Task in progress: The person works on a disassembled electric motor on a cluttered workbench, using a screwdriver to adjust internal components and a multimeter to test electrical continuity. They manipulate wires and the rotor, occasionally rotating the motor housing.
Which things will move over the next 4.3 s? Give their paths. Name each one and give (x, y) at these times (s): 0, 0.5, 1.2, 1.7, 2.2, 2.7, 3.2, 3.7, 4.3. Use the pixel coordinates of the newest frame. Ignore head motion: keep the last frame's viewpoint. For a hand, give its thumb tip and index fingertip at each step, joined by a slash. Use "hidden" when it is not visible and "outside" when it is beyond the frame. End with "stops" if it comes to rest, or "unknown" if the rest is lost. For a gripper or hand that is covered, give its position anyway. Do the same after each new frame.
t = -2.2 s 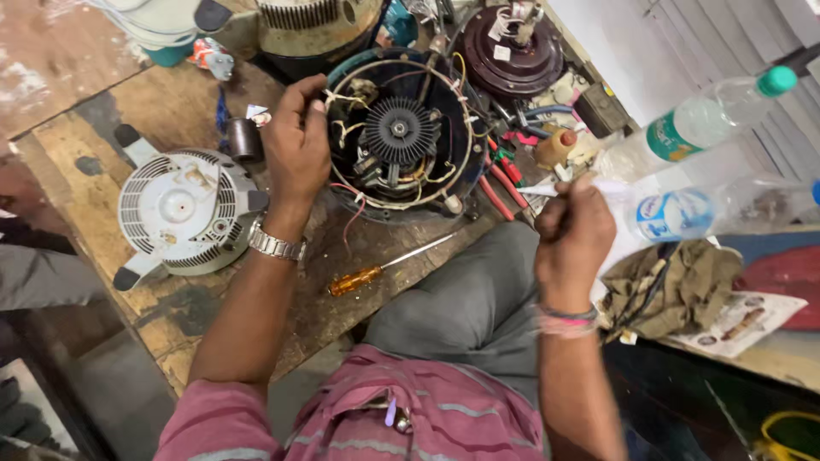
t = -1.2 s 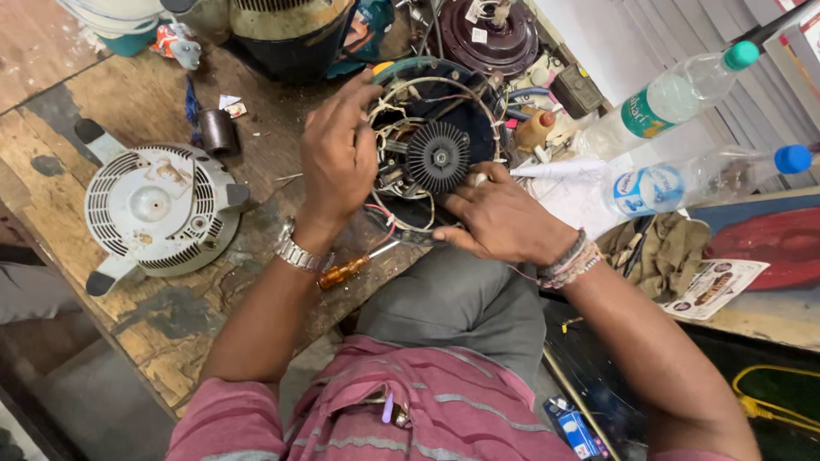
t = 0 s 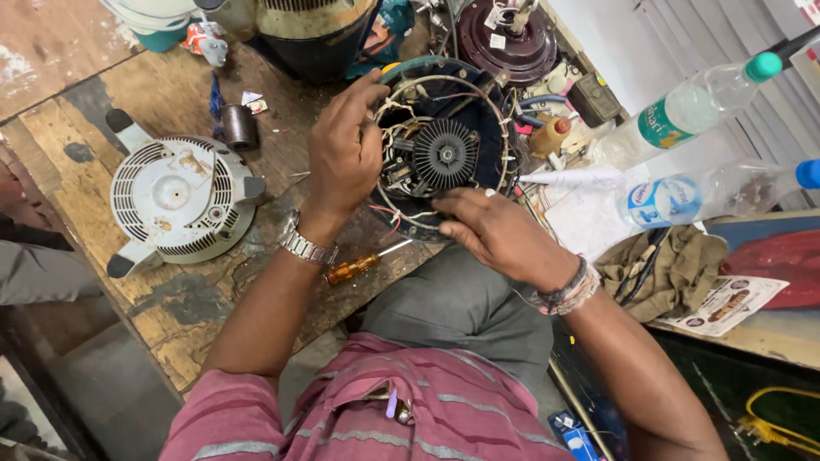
dark blue motor housing with black fan and wiring: (439, 146) (439, 150) (434, 157) (434, 173) (441, 169) (453, 171) (448, 166) (401, 178) (352, 185)
left hand: (365, 120)/(382, 87) (369, 120)/(381, 83) (364, 125)/(377, 88) (366, 137)/(382, 99) (373, 133)/(387, 94) (387, 133)/(403, 93) (381, 131)/(398, 93) (312, 142)/(329, 117) (267, 166)/(269, 143)
right hand: (442, 234)/(439, 210) (460, 223)/(463, 193) (434, 198)/(471, 145) (436, 220)/(410, 167) (429, 205)/(429, 151) (435, 202)/(456, 166) (447, 324)/(429, 317) (489, 225)/(492, 206) (428, 221)/(439, 184)

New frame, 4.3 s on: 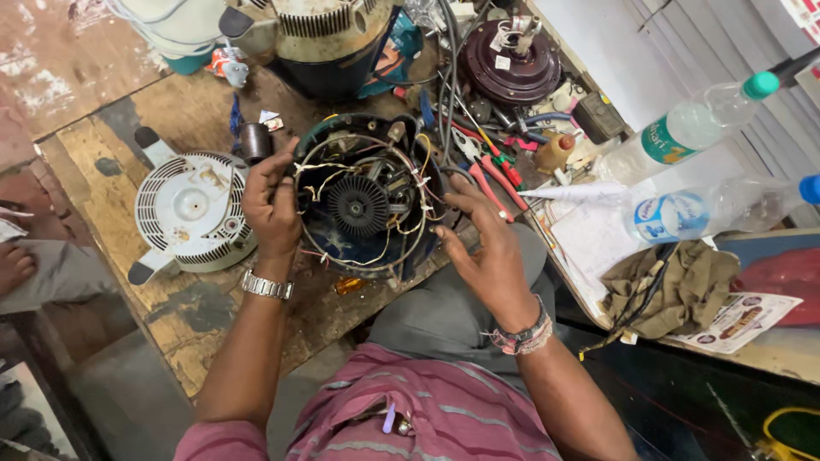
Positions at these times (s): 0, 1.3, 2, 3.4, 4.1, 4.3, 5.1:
dark blue motor housing with black fan and wiring: (365, 199) (423, 136) (444, 134) (411, 142) (402, 137) (401, 134) (412, 151)
left hand: (286, 180)/(288, 159) (362, 125)/(347, 96) (394, 138)/(386, 102) (338, 124)/(336, 78) (338, 98)/(346, 62) (339, 88)/(345, 54) (348, 99)/(355, 80)
right hand: (437, 233)/(448, 197) (465, 214)/(500, 177) (490, 196)/(518, 163) (431, 254)/(465, 215) (418, 216)/(431, 193) (411, 217)/(436, 187) (416, 228)/(439, 202)

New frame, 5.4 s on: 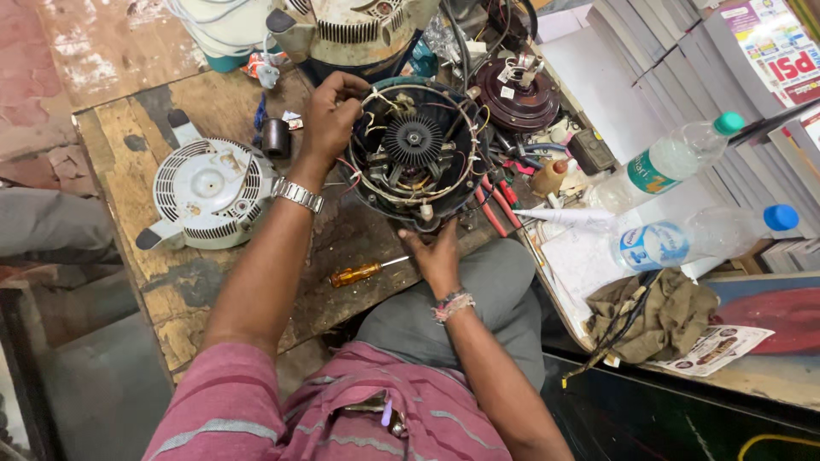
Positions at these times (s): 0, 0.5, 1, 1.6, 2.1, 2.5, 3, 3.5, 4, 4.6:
left hand: (360, 97)/(369, 83) (358, 84)/(362, 78) (355, 81)/(359, 75) (366, 76)/(375, 69) (366, 77)/(373, 70) (361, 81)/(367, 71) (356, 140)/(355, 122) (345, 115)/(349, 92) (352, 112)/(352, 93) (351, 111)/(352, 93)
right hand: (404, 228)/(439, 206) (422, 218)/(454, 196) (425, 216)/(442, 202) (421, 219)/(434, 211) (422, 219)/(434, 211) (420, 220)/(434, 215) (441, 222)/(454, 212) (445, 230)/(447, 221) (489, 175)/(505, 162) (504, 173)/(521, 160)

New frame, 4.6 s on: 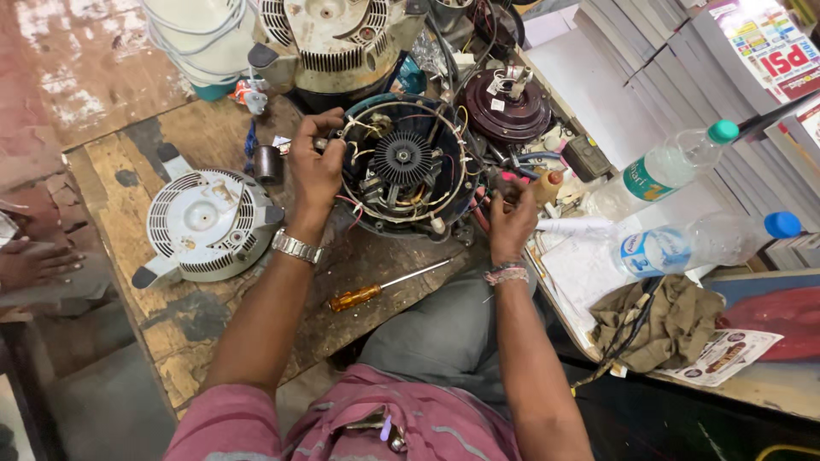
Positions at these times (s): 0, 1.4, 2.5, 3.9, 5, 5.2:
small brown piece of sandpaper: (507, 190) (447, 170) hidden hidden hidden hidden
left hand: (336, 139)/(337, 121) (342, 136)/(344, 118) (343, 137)/(347, 123) (386, 147)/(394, 125) (393, 143)/(379, 127) (392, 140)/(381, 135)
right hand: (497, 188)/(515, 174) (440, 171)/(459, 164) (429, 195)/(424, 190) (423, 186)/(436, 114) (427, 178)/(436, 131) (427, 179)/(435, 131)

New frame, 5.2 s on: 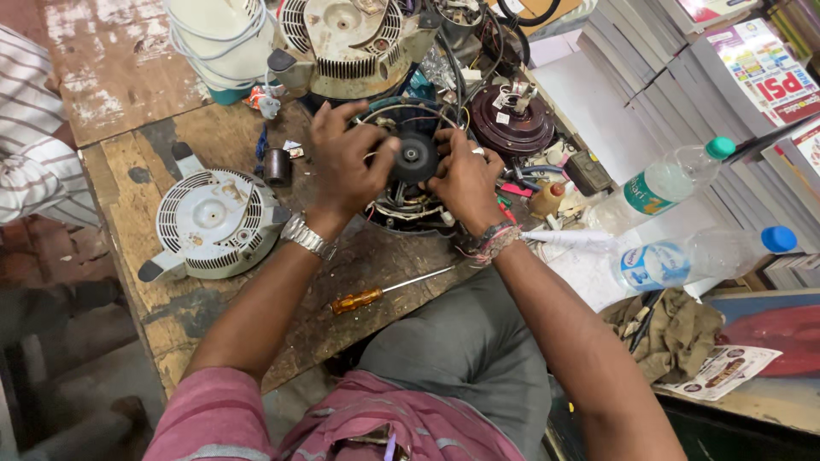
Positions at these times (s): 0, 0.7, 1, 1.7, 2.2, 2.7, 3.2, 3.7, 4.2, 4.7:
small brown piece of sandpaper: hidden hidden hidden hidden hidden hidden hidden (500, 201) (501, 203) (468, 250)
left hand: (398, 143)/(388, 138) (398, 145)/(387, 143) (401, 147)/(390, 139) (405, 155)/(390, 149) (400, 154)/(385, 139) (392, 136)/(379, 113) (394, 129)/(381, 111) (391, 131)/(380, 119) stops
right hand: (430, 184)/(440, 137) (427, 185)/(438, 139) (429, 184)/(438, 140) (428, 185)/(438, 140) (430, 184)/(439, 139) (436, 187)/(440, 137) (442, 186)/(442, 129) (509, 195)/(511, 188) (509, 211)/(511, 202) (478, 249)/(476, 246)

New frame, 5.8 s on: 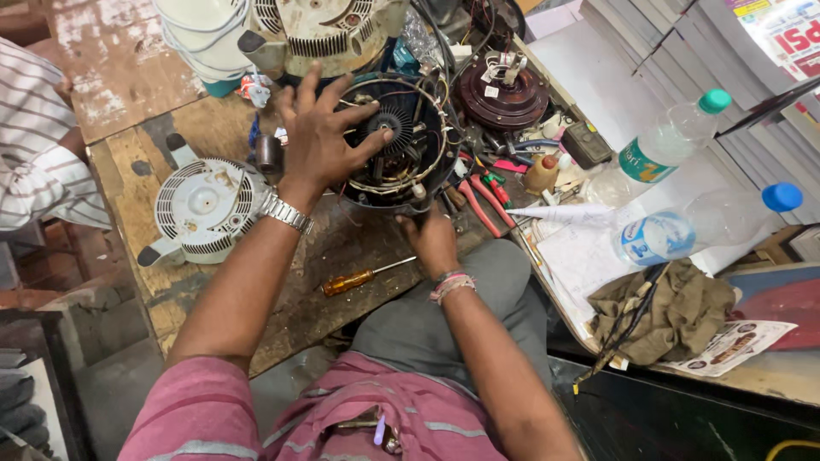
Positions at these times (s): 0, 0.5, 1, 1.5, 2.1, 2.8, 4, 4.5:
dark blue motor housing with black fan and wiring: (391, 142) (389, 151) (385, 150) (387, 143) (387, 141) (395, 141) (413, 145) (407, 152)
left hand: (391, 139)/(373, 113) (388, 148)/(364, 125) (382, 142)/(369, 119) (396, 134)/(374, 97) (380, 128)/(371, 87) (376, 133)/(381, 105) (366, 162)/(367, 135) (316, 154)/(308, 132)
right hand: (397, 216)/(416, 200) (393, 219)/(417, 181) (395, 223)/(434, 204) (407, 195)/(434, 189) (411, 197)/(434, 191) (414, 199)/(436, 193) (448, 214)/(459, 205) (449, 217)/(453, 214)

